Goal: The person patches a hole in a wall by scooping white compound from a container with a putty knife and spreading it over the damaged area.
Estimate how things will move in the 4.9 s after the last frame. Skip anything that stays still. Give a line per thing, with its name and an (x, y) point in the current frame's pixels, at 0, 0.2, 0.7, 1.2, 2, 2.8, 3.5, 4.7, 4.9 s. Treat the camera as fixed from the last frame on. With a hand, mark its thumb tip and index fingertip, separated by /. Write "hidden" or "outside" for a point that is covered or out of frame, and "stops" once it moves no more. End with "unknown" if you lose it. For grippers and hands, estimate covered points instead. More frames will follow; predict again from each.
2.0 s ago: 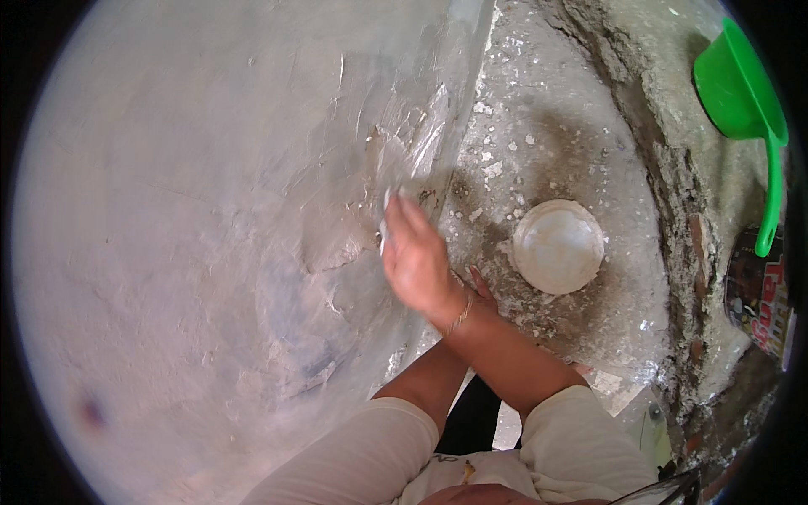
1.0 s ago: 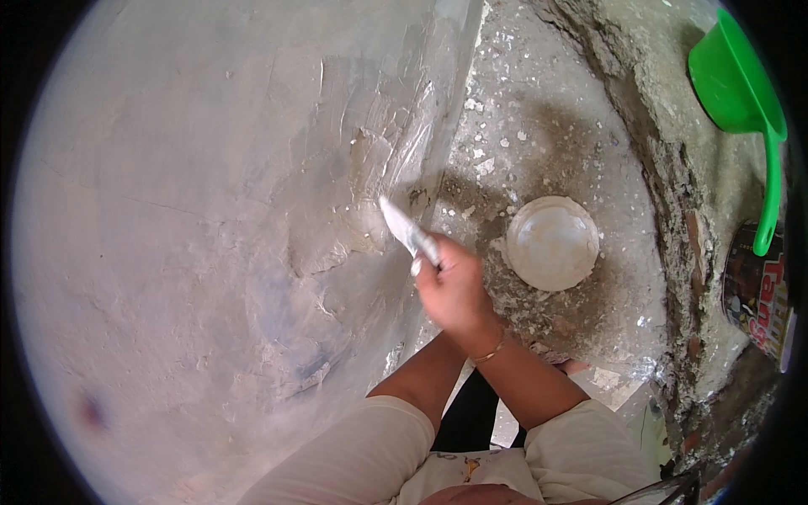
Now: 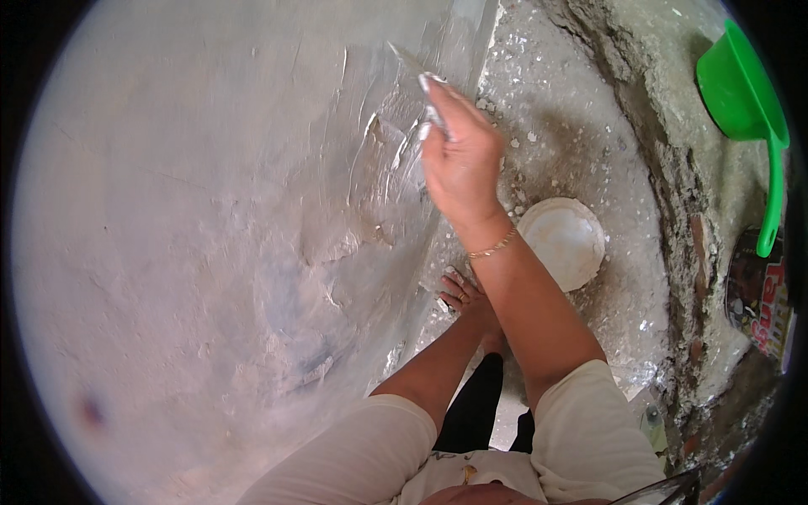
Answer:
flat rectangular putty scraper: (419, 78) (375, 175) (451, 106) (462, 124) (480, 60) (410, 55) (350, 136) (438, 252) (481, 157)
left hand: (496, 288)/(469, 265) (489, 292)/(467, 266) (504, 319)/(472, 269) (509, 320)/(467, 267) unknown
right hand: (434, 131)/(425, 90) (402, 219)/(381, 175) (459, 142)/(453, 109) (474, 154)/(471, 129) (489, 80)/(487, 60) (428, 89)/(412, 57) (412, 172)/(368, 131) (448, 271)/(435, 237) (488, 184)/(486, 156)

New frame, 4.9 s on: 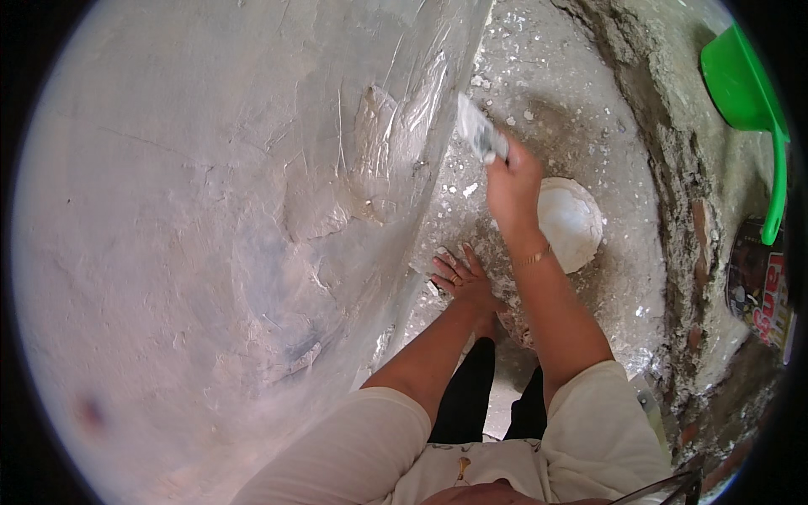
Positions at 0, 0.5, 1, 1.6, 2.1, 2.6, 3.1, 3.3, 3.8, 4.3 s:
flat rectangular putty scraper: (481, 131) (403, 221) (398, 113) (484, 136) (368, 251) (412, 148) (409, 180) (353, 150) (422, 148) (393, 237)
left hand: (505, 299)/(463, 249) (493, 291)/(458, 245) (485, 280)/(459, 245) (501, 304)/(457, 247) (496, 292)/(459, 250) (497, 297)/(463, 249) unknown
right hand: (488, 159)/(486, 131) (420, 246)/(410, 203) (417, 119)/(412, 102) (487, 158)/(502, 142) (382, 287)/(377, 259) (419, 169)/(420, 150) (421, 225)/(418, 173) (375, 204)/(372, 145) (438, 204)/(422, 144) (431, 265)/(385, 231)

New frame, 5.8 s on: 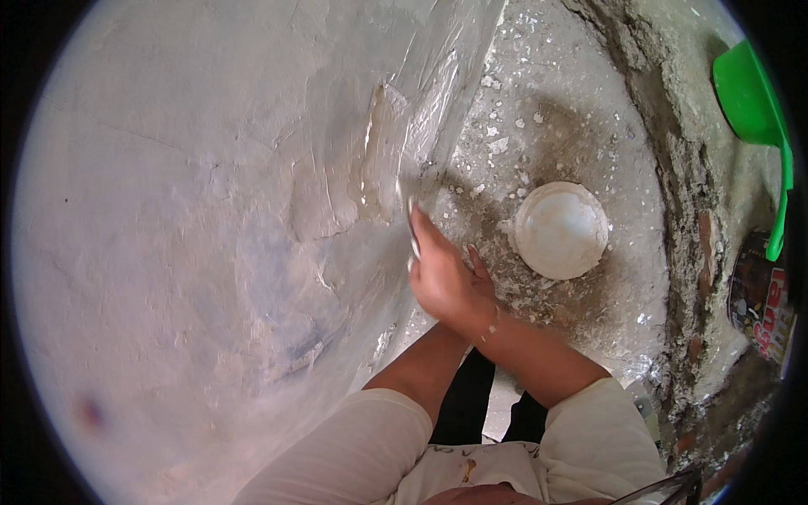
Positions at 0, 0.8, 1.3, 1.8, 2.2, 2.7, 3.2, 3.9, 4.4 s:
flat rectangular putty scraper: (409, 217) (457, 185) (427, 186) (469, 122) (447, 213) (384, 212) (451, 106) (473, 45) (420, 62)
left hand: (483, 271)/(460, 248) (506, 290)/(478, 245) (505, 293)/(473, 249) (506, 311)/(478, 251) (502, 313)/(467, 256) (497, 297)/(471, 248) (509, 307)/(475, 248) stops
right hand: (421, 249)/(418, 197) (469, 211)/(460, 169) (432, 213)/(434, 165) (459, 153)/(465, 109) (441, 260)/(447, 204) (396, 254)/(388, 198) (452, 149)/(460, 91) (487, 85)/(473, 44) (453, 123)/(434, 67)

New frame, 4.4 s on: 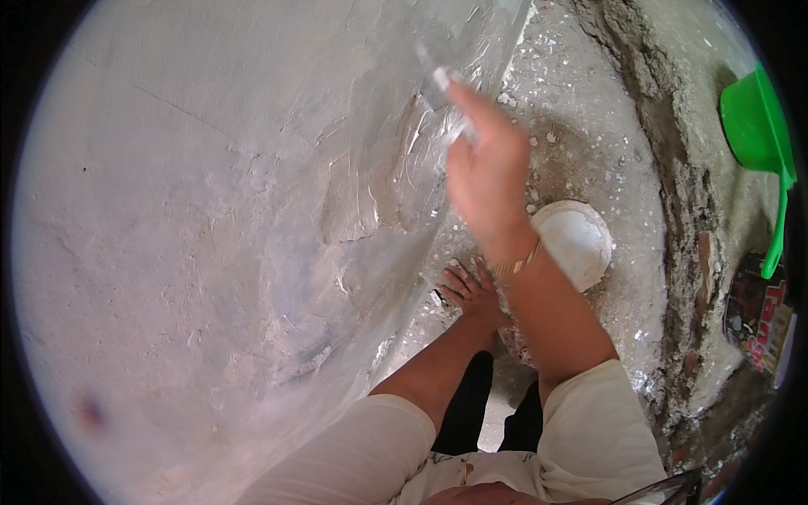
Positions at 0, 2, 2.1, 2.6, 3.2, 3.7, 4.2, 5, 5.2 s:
flat rectangular putty scraper: (439, 78) (433, 256) (445, 240) (506, 187) (496, 136) (431, 115) (488, 137) (453, 119) (496, 81)
left hand: (511, 322)/(472, 264) (490, 273)/(444, 263) (502, 283)/(456, 259) (510, 322)/(470, 260) stops
right hand: (467, 140)/(453, 85) (445, 279)/(418, 261) (467, 262)/(443, 236) (503, 203)/(502, 179) (500, 114)/(504, 124) (435, 88)/(441, 111) (489, 114)/(494, 132) (457, 95)/(462, 103) (488, 65)/(485, 71)

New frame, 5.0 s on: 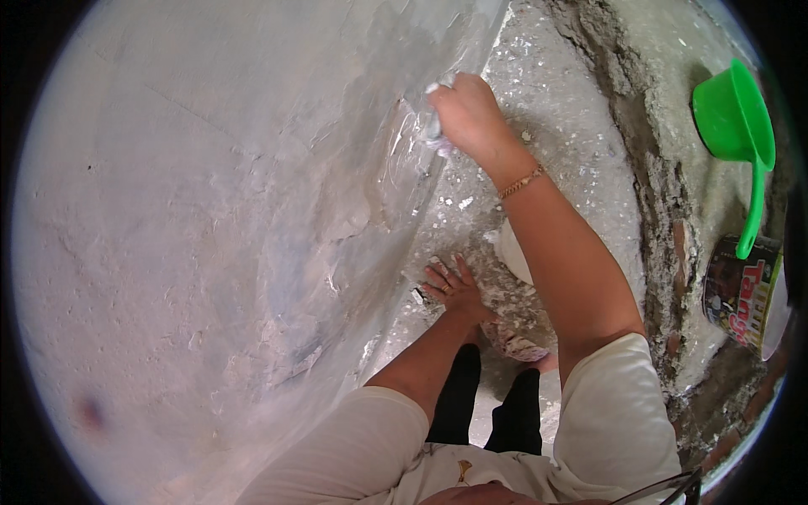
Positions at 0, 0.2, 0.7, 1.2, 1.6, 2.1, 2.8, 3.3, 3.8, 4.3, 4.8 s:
flat rectangular putty scraper: (437, 119) (479, 82) (459, 83) (455, 78) (469, 101) (468, 84) (502, 104) (493, 123) (516, 99) (434, 133) (517, 42)
right hand: (441, 96)/(445, 103) (472, 68)/(469, 73) (458, 70)/(456, 80) (450, 63)/(457, 74) (473, 80)/(476, 86) (486, 94)/(477, 89) (508, 112)/(505, 102) (506, 127)/(505, 114) (523, 111)/(529, 99) (472, 151)/(450, 119) (525, 58)/(521, 37)

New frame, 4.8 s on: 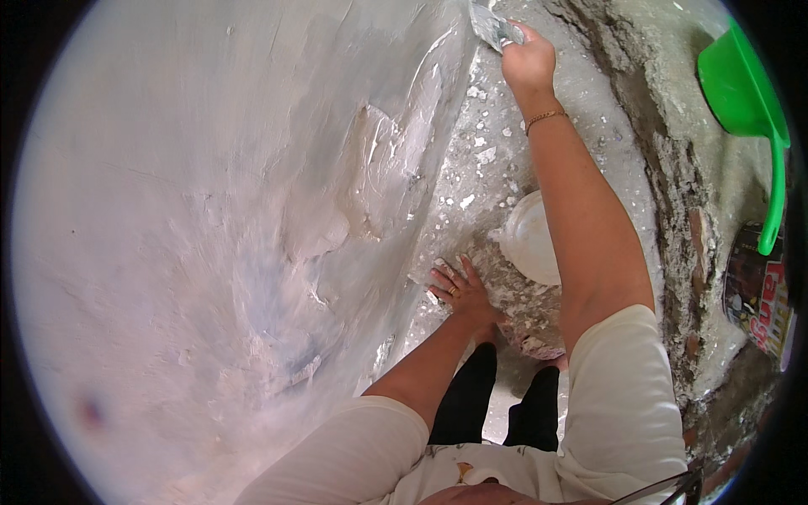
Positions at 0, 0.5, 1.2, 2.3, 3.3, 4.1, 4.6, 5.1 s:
flat rectangular putty scraper: (495, 28) (477, 85) (495, 50) (462, 176) (432, 146) (415, 232) (370, 228) (376, 228)
right hand: (506, 44)/(499, 22) (492, 104)/(476, 75) (506, 68)/(497, 48) (458, 196)/(457, 165) (440, 172)/(430, 140) (425, 260)/(421, 223) (384, 261)/(383, 212) (392, 247)/(393, 203)

